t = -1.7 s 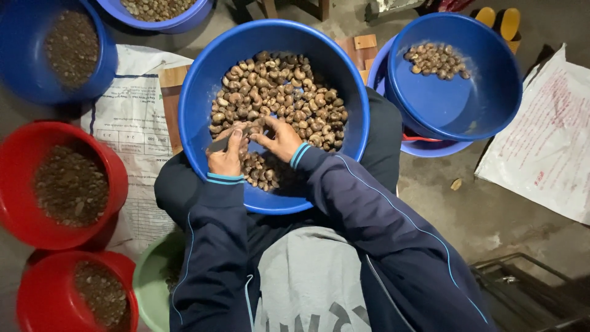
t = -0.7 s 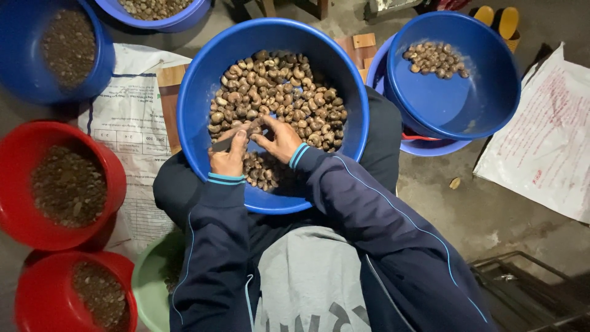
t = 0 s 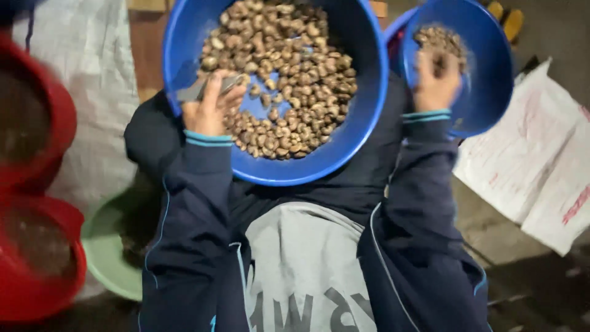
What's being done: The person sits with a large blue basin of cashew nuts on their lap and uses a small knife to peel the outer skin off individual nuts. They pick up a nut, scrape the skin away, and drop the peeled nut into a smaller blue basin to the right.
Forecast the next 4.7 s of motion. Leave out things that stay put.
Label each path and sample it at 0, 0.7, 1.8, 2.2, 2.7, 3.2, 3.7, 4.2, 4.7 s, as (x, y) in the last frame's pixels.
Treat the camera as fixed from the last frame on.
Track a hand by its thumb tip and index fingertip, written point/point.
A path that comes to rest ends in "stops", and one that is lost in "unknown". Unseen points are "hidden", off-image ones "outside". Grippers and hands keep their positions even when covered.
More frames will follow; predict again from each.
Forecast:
small peeling knife: (205, 89) (186, 93) (241, 93) (240, 90) (241, 92) (242, 95) (243, 99) stops
left hand: (216, 80)/(225, 75) (201, 83)/(200, 69) (253, 86)/(257, 77) (254, 81)/(258, 72) (256, 84)/(262, 76) (258, 87)/(265, 80) (258, 88)/(266, 78) (264, 88)/(271, 81) (266, 92)/(269, 88)
right hand: (422, 55)/(430, 54) (436, 60)/(437, 45) (271, 84)/(270, 69) (271, 89)/(271, 76) (273, 84)/(271, 72) (276, 89)/(274, 69) (284, 83)/(275, 70) (280, 91)/(280, 71) (270, 101)/(273, 81)

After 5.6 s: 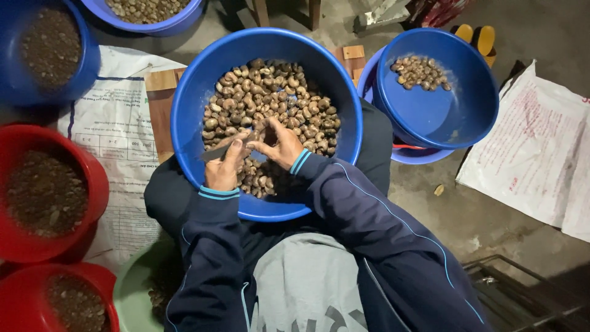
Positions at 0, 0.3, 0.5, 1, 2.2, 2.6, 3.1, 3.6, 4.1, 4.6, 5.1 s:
small peeling knife: (222, 150) (221, 149) (221, 149) (224, 149) (226, 152) (218, 154) (220, 151) (223, 148) (222, 149) (206, 161) (214, 159)
cashew nut: (250, 141) (250, 140) (250, 139) (251, 139) (256, 138) (250, 137) (256, 132) (404, 89) hidden hidden hidden
left hand: (239, 140)/(244, 134) (237, 139)/(243, 133) (235, 140)/(240, 135) (238, 140)/(242, 134) (238, 142)/(243, 135) (232, 142)/(237, 135) (232, 142)/(238, 136) (235, 141)/(240, 135) (233, 141)/(237, 135) (220, 149)/(223, 141) (225, 148)/(229, 141)
right hand: (252, 145)/(259, 129) (252, 144)/(259, 130) (252, 143)/(260, 128) (251, 145)/(253, 129) (258, 141)/(254, 135) (255, 140)/(251, 136) (257, 134)/(256, 132) (406, 88)/(410, 84) (425, 117)/(425, 118) (269, 143)/(264, 129) (243, 178)/(237, 171)

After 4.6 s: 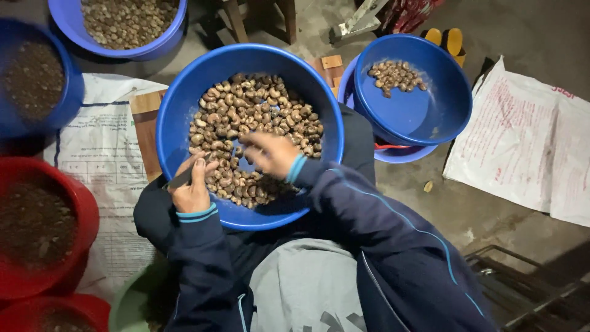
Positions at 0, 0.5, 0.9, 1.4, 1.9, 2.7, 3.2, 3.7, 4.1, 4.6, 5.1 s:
small peeling knife: (187, 174) (196, 172) (196, 172) (197, 170) (200, 170) (199, 170) (200, 171) (198, 171) (190, 173) (194, 172) (195, 172)
left hand: (200, 162)/(203, 154) (206, 160)/(210, 154) (206, 159)/(209, 153) (208, 160)/(210, 155) (211, 158)/(214, 152) (211, 158)/(213, 152) (214, 155)/(214, 151) (211, 158)/(212, 153) (201, 158)/(205, 152) (207, 157)/(212, 153) (208, 158)/(211, 153)
right hand: (248, 151)/(242, 139) (229, 189)/(223, 184) (232, 191)/(224, 184) (229, 193)/(226, 186) (226, 163)/(226, 154) (226, 160)/(224, 147) (226, 158)/(223, 149) (227, 156)/(222, 149) (225, 158)/(221, 150) (226, 159)/(228, 150) (228, 159)/(223, 149)

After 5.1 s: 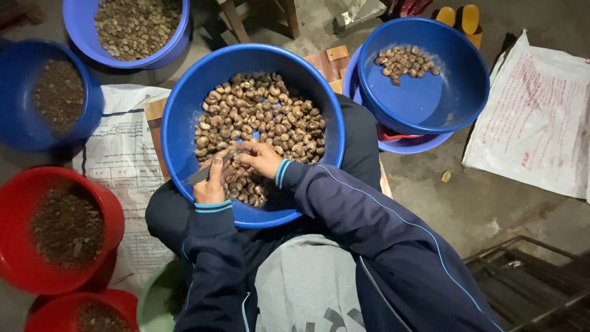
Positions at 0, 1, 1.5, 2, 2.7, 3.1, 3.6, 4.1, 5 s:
small peeling knife: (206, 172) (205, 172) (205, 171) (203, 174) (204, 171) (206, 171) (205, 173) (193, 151) (203, 156)
cashew nut: (235, 156) (233, 154) (233, 159) (228, 161) (313, 97) hidden hidden hidden hidden
left hand: (218, 158)/(221, 152) (216, 158)/(219, 153) (218, 156)/(221, 151) (213, 158)/(216, 154) (217, 158)/(220, 154) (217, 159)/(221, 154) (215, 160)/(219, 156) (200, 139)/(208, 132) (211, 144)/(213, 138)
right hand: (239, 158)/(234, 148) (237, 156)/(236, 151) (236, 160)/(238, 154) (232, 159)/(234, 154) (313, 95)/(318, 87) (415, 101)/(424, 102) (397, 88)/(406, 83) (257, 149)/(253, 131) (256, 174)/(252, 166)

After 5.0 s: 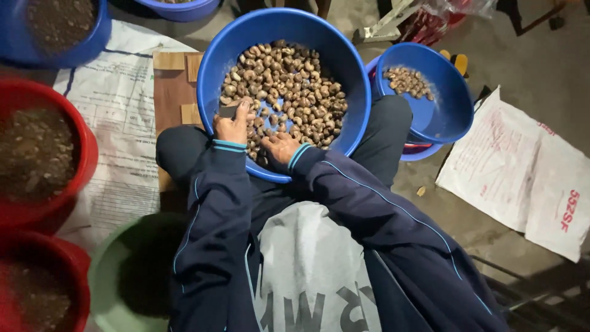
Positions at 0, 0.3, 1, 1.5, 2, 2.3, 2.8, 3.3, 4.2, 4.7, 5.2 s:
small peeling knife: (233, 112) (236, 113) (245, 126) (246, 127) (249, 119) (248, 118) (248, 120) (249, 122) (241, 121) (237, 123) (242, 124)
cashew nut: hidden hidden (264, 123) (267, 125) (271, 114) (272, 116) (270, 116) (274, 114) hidden hidden hidden
left hand: (246, 101)/(247, 98) (248, 103)/(250, 99) (259, 114)/(255, 116) (261, 118)/(260, 118) (270, 104)/(266, 114) (267, 112)/(268, 110) (260, 110)/(265, 108) (266, 114)/(269, 113) (252, 116)/(256, 112) stops
right hand: (266, 149)/(265, 141) (266, 150)/(265, 140) (266, 125)/(265, 119) (267, 126)/(269, 119) (270, 121)/(276, 110) (269, 121)/(273, 109) (270, 119)/(272, 122) (274, 111)/(273, 116) (404, 97)/(411, 92) (268, 127)/(265, 121) (267, 121)/(264, 114)

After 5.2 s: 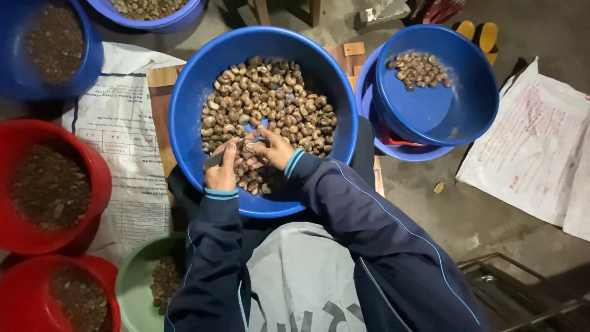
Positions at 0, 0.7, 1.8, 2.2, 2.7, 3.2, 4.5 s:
left hand: (232, 145)/(235, 141) (232, 147)/(236, 141) (234, 147)/(238, 139) (243, 147)/(247, 140) (239, 148)/(243, 143) (239, 147)/(244, 142) (234, 147)/(239, 141)
right hand: (251, 144)/(249, 134) (251, 144)/(247, 136) (250, 157)/(246, 140) (254, 152)/(249, 140) (249, 153)/(249, 138) (249, 154)/(247, 139) (247, 145)/(245, 132)

